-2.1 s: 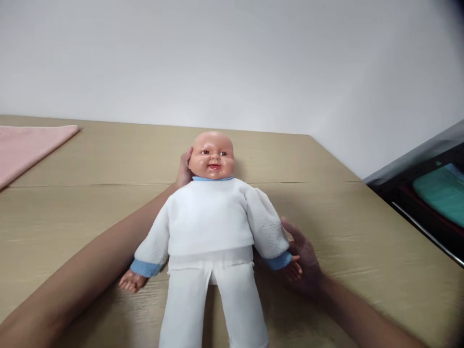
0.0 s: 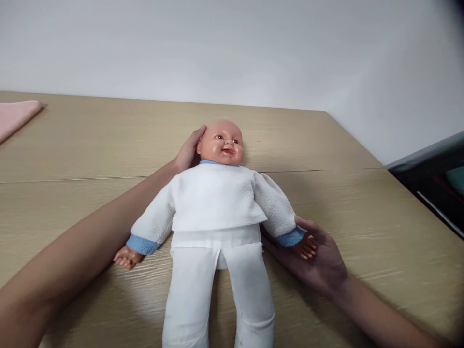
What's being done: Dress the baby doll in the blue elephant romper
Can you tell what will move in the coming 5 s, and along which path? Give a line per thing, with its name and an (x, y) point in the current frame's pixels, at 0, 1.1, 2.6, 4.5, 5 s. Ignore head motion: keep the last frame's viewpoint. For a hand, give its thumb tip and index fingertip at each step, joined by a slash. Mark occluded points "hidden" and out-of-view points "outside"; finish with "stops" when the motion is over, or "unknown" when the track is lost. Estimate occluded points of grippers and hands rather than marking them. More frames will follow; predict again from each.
baby doll in white clothes: (217, 225) (217, 227) (217, 227) (214, 234) (214, 234)
left hand: (205, 124)/(219, 131) (208, 125)/(226, 137) (209, 125)/(225, 139) (149, 152)/(157, 156) unknown
right hand: (290, 217)/(278, 210) (292, 216)/(277, 209) (286, 213)/(285, 224) (291, 240)/(297, 209) outside

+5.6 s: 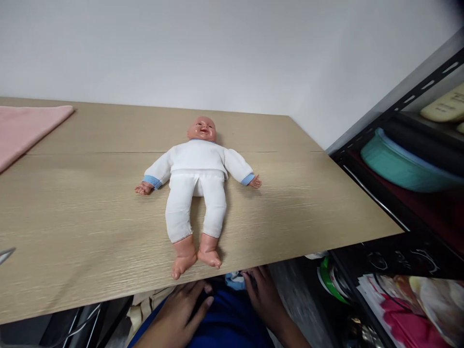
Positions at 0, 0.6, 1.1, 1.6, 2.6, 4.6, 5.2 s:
blue elephant romper: (235, 281) (242, 284) (232, 343) (227, 251) (205, 160) (236, 202) (197, 270)
left hand: (209, 302)/(214, 289) (209, 289)/(211, 279) (238, 331)/(244, 295) (219, 189)/(229, 157) (198, 135)/(202, 140) (232, 241)/(230, 191) (175, 276)/(178, 239)
right hand: (247, 274)/(241, 275) (260, 296)/(254, 294) outside/(268, 307) (238, 213)/(246, 196) (211, 148)/(199, 136) (234, 221)/(216, 192) (204, 275)/(182, 258)

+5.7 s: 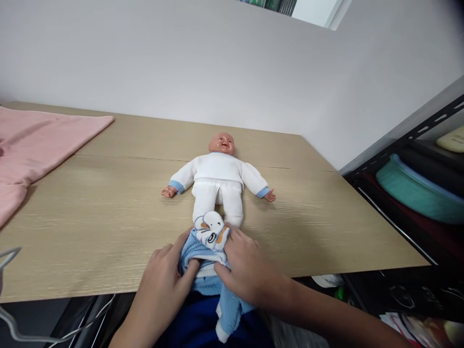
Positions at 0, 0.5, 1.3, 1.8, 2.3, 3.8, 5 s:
blue elephant romper: (212, 266) (209, 268) (216, 246) (224, 231) (230, 242) (236, 229) (244, 251)
left hand: (195, 253)/(195, 230) (192, 260)/(202, 237) (189, 245)/(196, 227) (199, 236)/(205, 231) (192, 230)/(193, 220) (243, 218)/(246, 218) (233, 245)/(256, 222)

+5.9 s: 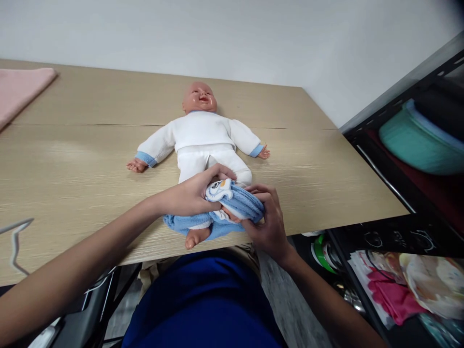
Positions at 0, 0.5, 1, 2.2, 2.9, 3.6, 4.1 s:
blue elephant romper: (226, 209) (224, 204) (219, 200) (208, 184) (209, 170) (210, 163) (209, 165)
left hand: (224, 206)/(237, 181) (226, 203)/(231, 183) (228, 194)/(233, 180) (183, 189)/(180, 186) (196, 157)/(189, 153) (194, 149)/(190, 148) unknown
right hand: (240, 213)/(247, 206) (243, 206)/(244, 194) (244, 198)/(245, 188) (230, 161)/(232, 162) (219, 159)/(225, 150) (228, 151)/(231, 147) (234, 138)/(225, 141)

